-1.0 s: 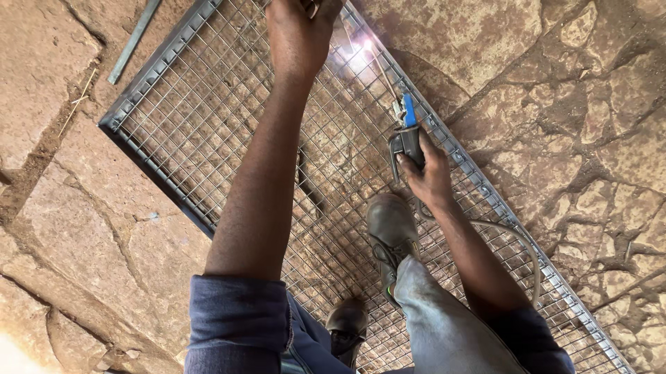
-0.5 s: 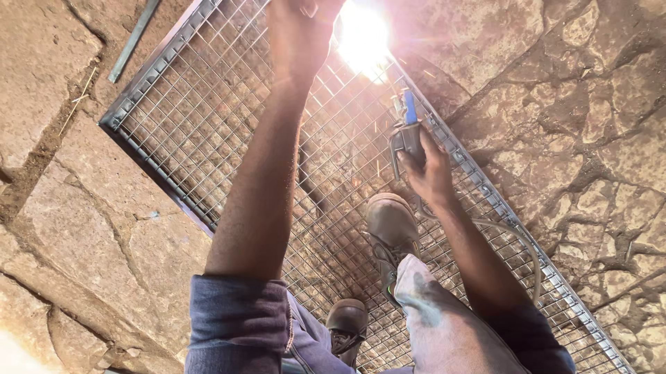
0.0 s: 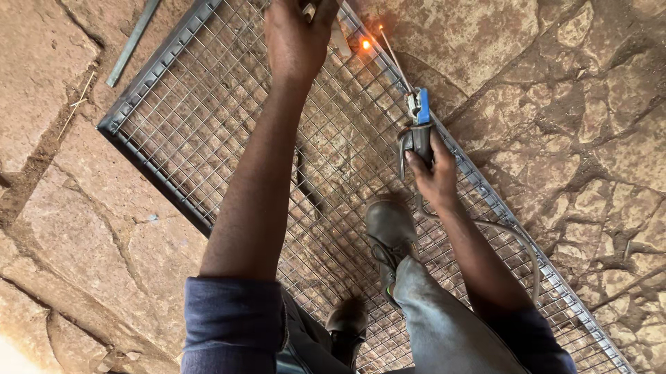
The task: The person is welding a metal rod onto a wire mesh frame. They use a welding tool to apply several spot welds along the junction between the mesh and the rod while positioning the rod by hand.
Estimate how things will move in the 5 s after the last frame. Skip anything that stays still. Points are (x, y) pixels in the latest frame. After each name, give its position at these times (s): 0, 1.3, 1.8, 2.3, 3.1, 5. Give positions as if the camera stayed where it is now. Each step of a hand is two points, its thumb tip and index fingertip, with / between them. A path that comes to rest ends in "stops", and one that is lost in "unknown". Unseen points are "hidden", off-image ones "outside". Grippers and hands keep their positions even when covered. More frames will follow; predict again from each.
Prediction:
blue and black welding electrode holder: (419, 130) (430, 135) (419, 130) (378, 71) (369, 69) (366, 70)
short flat metal bar: (337, 33) (319, 20) outside outside outside outside
right hand: (408, 150)/(414, 129) (417, 159)/(424, 137) (408, 155)/(418, 126) (374, 97)/(379, 68) (367, 96)/(379, 58) (363, 94)/(373, 57)

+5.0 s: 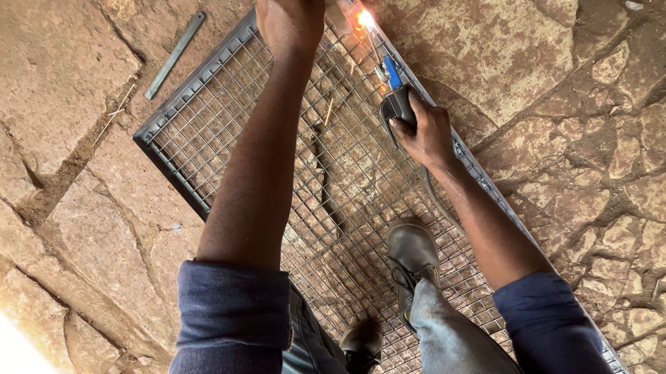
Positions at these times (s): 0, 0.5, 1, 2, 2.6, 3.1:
blue and black welding electrode holder: (398, 98) (389, 96) (415, 114) (476, 151) (552, 257) (565, 325)
left hand: outside outside outside (307, 2)/(291, 0) (336, 258)/(322, 211) (383, 297)/(350, 251)
right hand: (393, 121)/(404, 86) (390, 124)/(404, 88) (406, 137)/(416, 110) (462, 171)/(469, 149) (542, 262)/(545, 247) (562, 330)/(564, 311)

